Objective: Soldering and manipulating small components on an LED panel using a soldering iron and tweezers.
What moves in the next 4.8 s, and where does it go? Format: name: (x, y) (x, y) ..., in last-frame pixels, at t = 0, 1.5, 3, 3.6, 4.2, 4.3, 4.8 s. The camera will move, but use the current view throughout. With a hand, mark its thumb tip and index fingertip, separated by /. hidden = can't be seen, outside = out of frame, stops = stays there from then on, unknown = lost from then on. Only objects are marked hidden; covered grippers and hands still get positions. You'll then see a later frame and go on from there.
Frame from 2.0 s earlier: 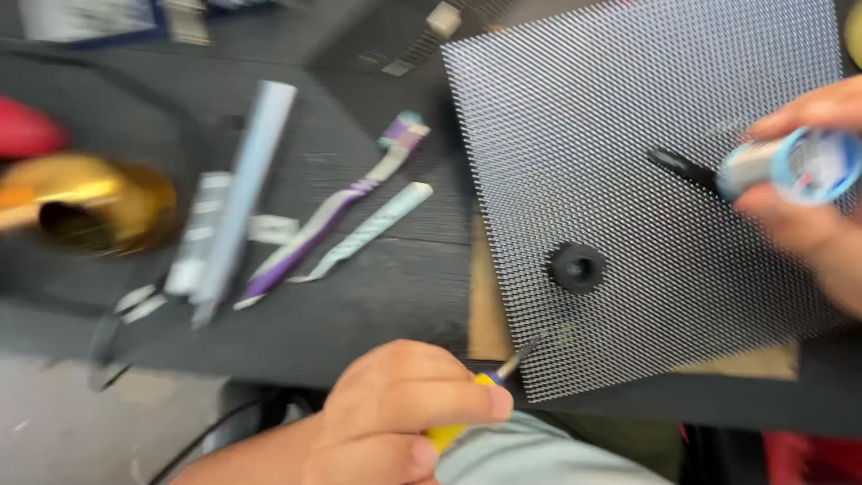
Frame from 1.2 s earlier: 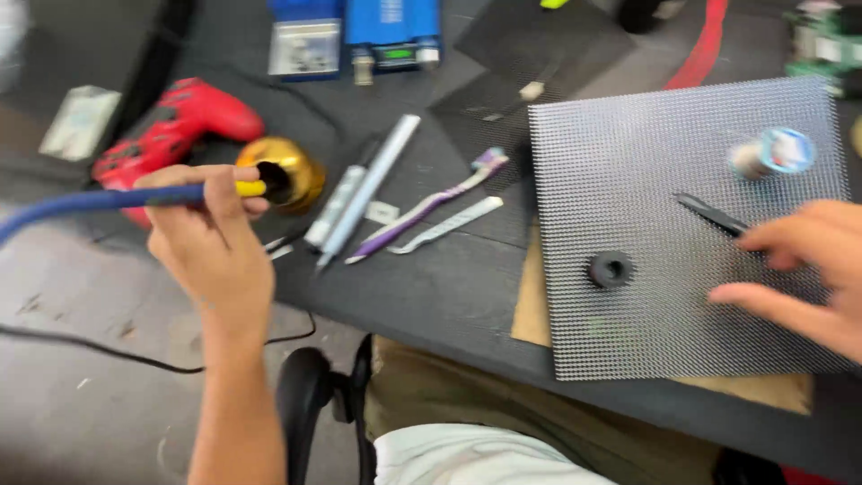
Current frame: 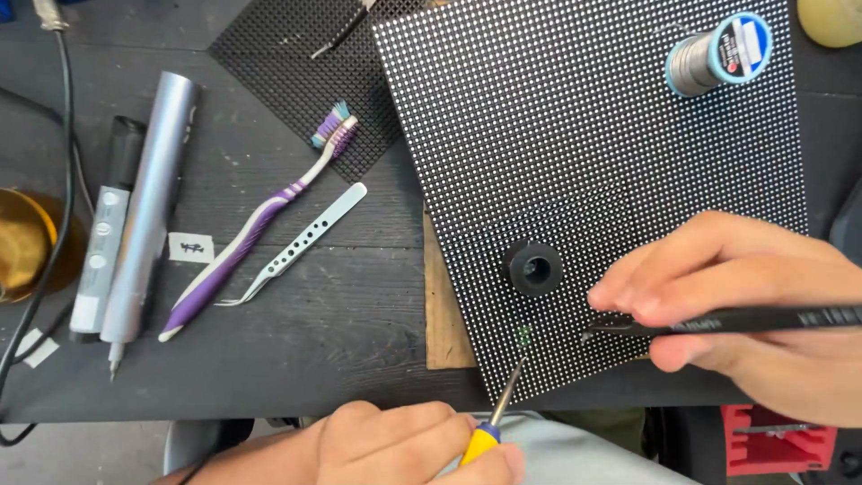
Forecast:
yellow and blue soldering iron: (478, 450) (498, 428) stops
black tweezers: (741, 321) (655, 305) (640, 294) stops
left hand: (485, 447)/(506, 449) (522, 432)/(512, 408) (530, 433)/(502, 404) (518, 423)/(522, 412) (518, 425)/(519, 415) (520, 424)/(518, 415) (516, 428)/(522, 420)
right hand: (663, 351)/(647, 316) (595, 334)/(590, 299) (586, 323)/(576, 296) stops

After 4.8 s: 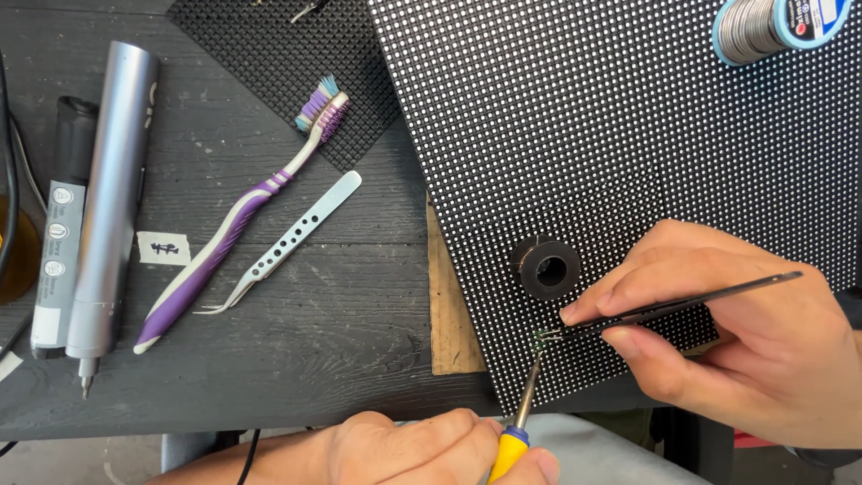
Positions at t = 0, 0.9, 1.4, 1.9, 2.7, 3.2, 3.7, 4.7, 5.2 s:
yellow and blue soldering iron: (509, 454) (510, 452) (516, 442) (517, 439) (518, 437) (516, 438) (514, 444) (508, 445) (507, 447)
black tweezers: (676, 304) (677, 305) (684, 307) (686, 308) (690, 311) (698, 311) (698, 312) (690, 320) (685, 321)
right hand: (612, 337)/(602, 303) (611, 335)/(605, 303) (611, 332)/(609, 305) (614, 332)/(610, 307) (618, 333)/(615, 307) (626, 334)/(625, 308) (626, 334)/(622, 308) (619, 338)/(616, 313) (614, 337)/(612, 317)

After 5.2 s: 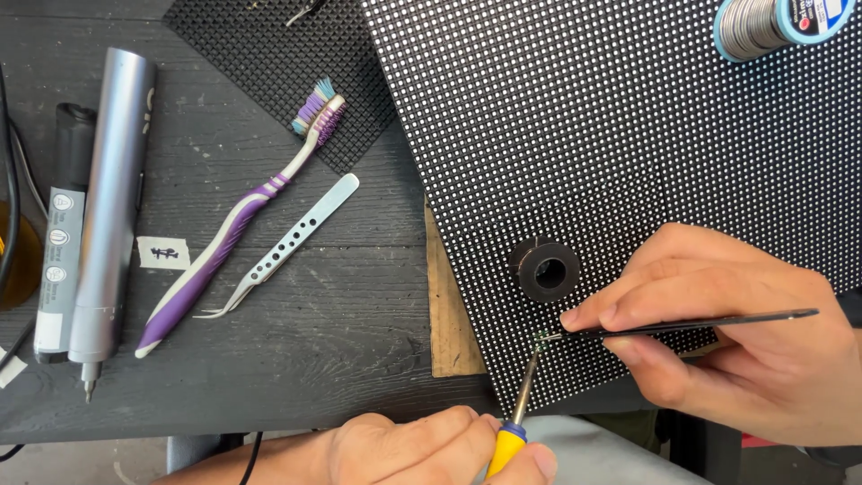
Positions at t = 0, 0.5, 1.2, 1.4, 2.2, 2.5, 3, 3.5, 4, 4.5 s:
left hand: (524, 451)/(536, 452) (522, 451)/(534, 453) (523, 451)/(535, 453) (520, 449)/(536, 458) (520, 452)/(534, 455) (526, 447)/(537, 454) (520, 446)/(537, 452) (520, 446)/(541, 445) (518, 445)/(540, 442) (515, 434)/(541, 440)

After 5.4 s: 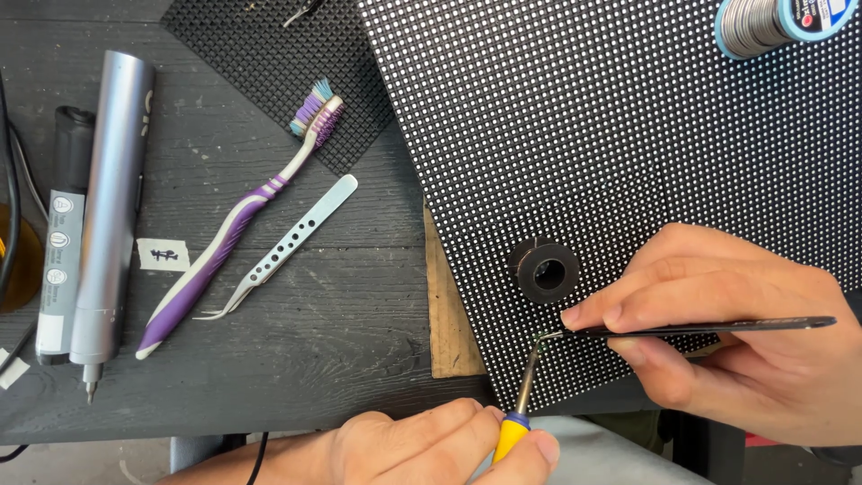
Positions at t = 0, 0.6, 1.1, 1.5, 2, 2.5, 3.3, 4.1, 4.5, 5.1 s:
yellow and blue soldering iron: (510, 441) (504, 451) (504, 453) (502, 454) (503, 456) (504, 455) (507, 457) (512, 449) stops
black tweezers: (691, 329) (692, 326) (694, 327) (696, 325) (699, 323) (689, 314) stops
left hand: (518, 435)/(544, 440) (518, 446)/(535, 454) (522, 444)/(532, 451) (526, 449)/(533, 450) (529, 450)/(529, 451) (517, 453)/(533, 458) (513, 452)/(537, 460) (526, 448)/(545, 452) stops
right hand: (616, 340)/(610, 320) (618, 344)/(611, 322) (618, 341)/(611, 321) (621, 340)/(611, 324) (626, 343)/(616, 319) (617, 340)/(615, 314) (623, 340)/(612, 306) (625, 336)/(613, 313) (632, 343)/(624, 310) (635, 346)/(624, 312)

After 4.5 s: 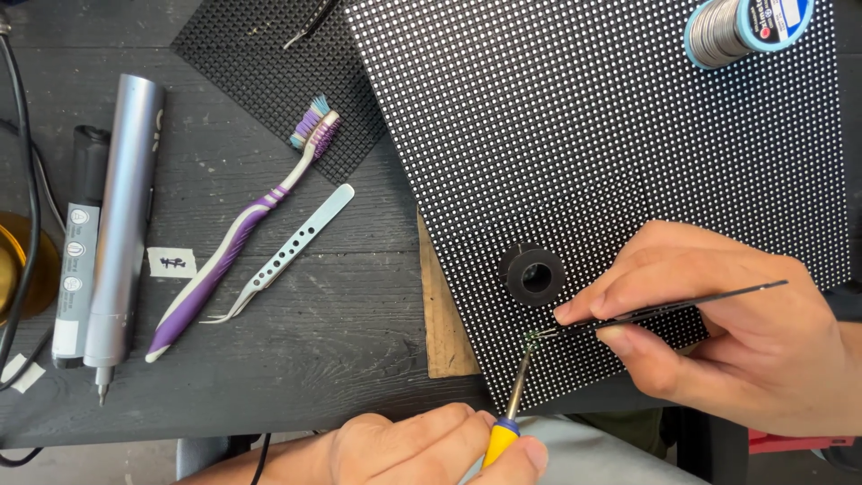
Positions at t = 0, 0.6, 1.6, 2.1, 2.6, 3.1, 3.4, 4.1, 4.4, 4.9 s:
yellow and blue soldering iron: (500, 446) (501, 446) (482, 476) outside outside (434, 473) (434, 450) (447, 441) stops
blue spool of solder wire: (748, 26) (748, 26) (748, 26) (748, 26) (733, 311) (601, 404) (584, 392) stops
black tweezers: (664, 309) (664, 308) (709, 277) (703, 145) stops
left hand: (513, 444)/(530, 448) (515, 439)/(530, 449) outside/(514, 472) outside outside outside outside outside/(484, 420) outside/(485, 423) outside/(485, 424)
right hand: (605, 339)/(596, 308) (607, 342)/(595, 310) (690, 338)/(676, 301) (812, 136)/outside (733, 390)/(775, 350) (584, 446)/(592, 387) (580, 428)/(574, 368) (577, 423)/(576, 365) stops

